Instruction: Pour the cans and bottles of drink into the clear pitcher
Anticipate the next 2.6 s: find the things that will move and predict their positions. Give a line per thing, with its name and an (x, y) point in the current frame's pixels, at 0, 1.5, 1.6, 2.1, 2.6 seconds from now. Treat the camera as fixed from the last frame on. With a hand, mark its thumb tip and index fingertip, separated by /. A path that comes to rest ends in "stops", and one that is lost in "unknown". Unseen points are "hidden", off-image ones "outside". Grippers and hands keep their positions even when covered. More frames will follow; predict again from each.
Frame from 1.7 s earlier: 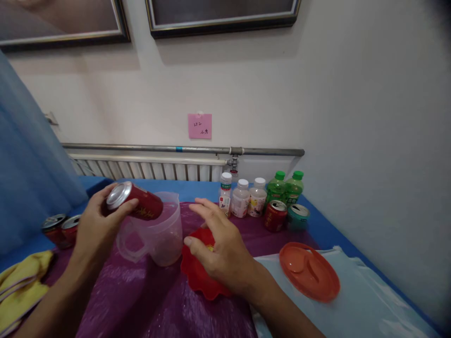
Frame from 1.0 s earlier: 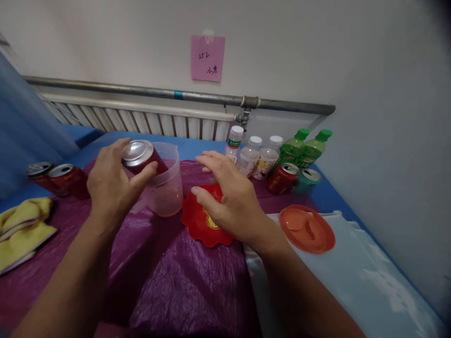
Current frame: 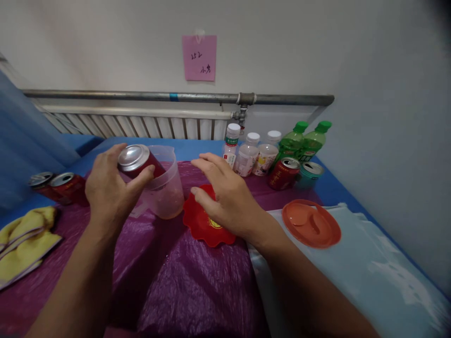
red drink can: (140, 163) (93, 167) (82, 172) (101, 189) (110, 186)
left hand: (151, 166)/(125, 143) (87, 188)/(61, 163) (83, 193)/(64, 175) (108, 202)/(105, 198) (111, 190)/(106, 191)
right hand: (198, 186)/(185, 162) (195, 189)/(185, 174) (194, 190)/(184, 176) (192, 193)/(182, 180) (192, 194)/(182, 184)

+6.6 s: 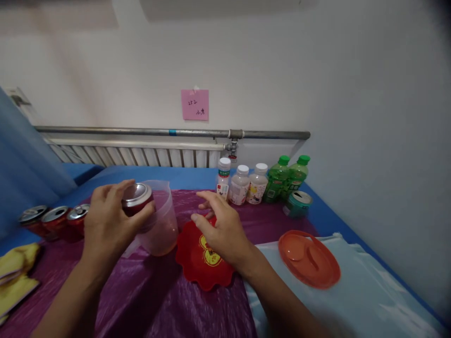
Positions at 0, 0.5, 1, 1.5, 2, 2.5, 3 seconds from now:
left hand: (149, 198)/(136, 183) (151, 198)/(136, 183) (151, 198)/(135, 182) (150, 198)/(136, 182) (151, 198)/(136, 181) (152, 201)/(135, 181) (153, 203)/(125, 176)
right hand: (197, 214)/(192, 193) (196, 214)/(191, 196) (195, 216)/(189, 199) (195, 218)/(188, 202) (196, 220)/(187, 205) (195, 222)/(188, 206) (194, 223)/(187, 209)

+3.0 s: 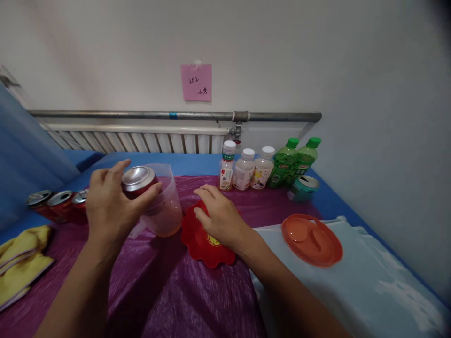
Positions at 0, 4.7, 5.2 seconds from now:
red drink can: (141, 186) (80, 217) hidden
teal green drink can: (303, 189) (190, 256) (156, 219)
left hand: (157, 187)/(126, 159) (174, 254)/(191, 239) unknown
right hand: (199, 206)/(191, 192) (196, 281)/(212, 257) (199, 256)/(193, 220)

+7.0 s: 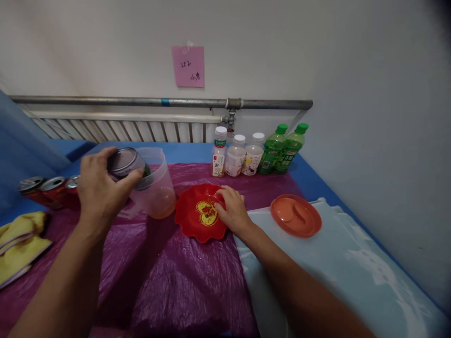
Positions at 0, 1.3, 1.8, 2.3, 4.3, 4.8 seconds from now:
teal green drink can: (130, 167) (129, 167) (107, 171) (80, 175) (128, 194) (128, 194)
yellow cloth: (23, 244) (23, 244) (23, 244) (23, 244) (9, 244) (62, 242)

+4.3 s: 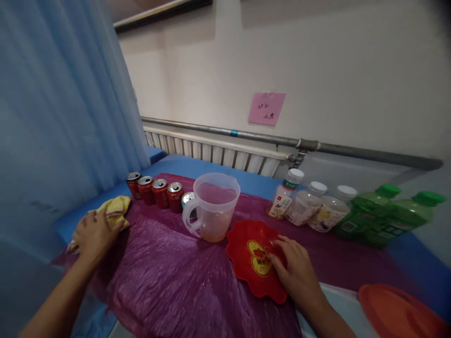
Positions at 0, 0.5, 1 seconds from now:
yellow cloth: (109, 216) (142, 232) (199, 261)
red scalloped bowl: (258, 258) (256, 257) (297, 238)
right hand: (271, 250)/(269, 241) (282, 255)/(279, 240) (318, 257)/(318, 243)

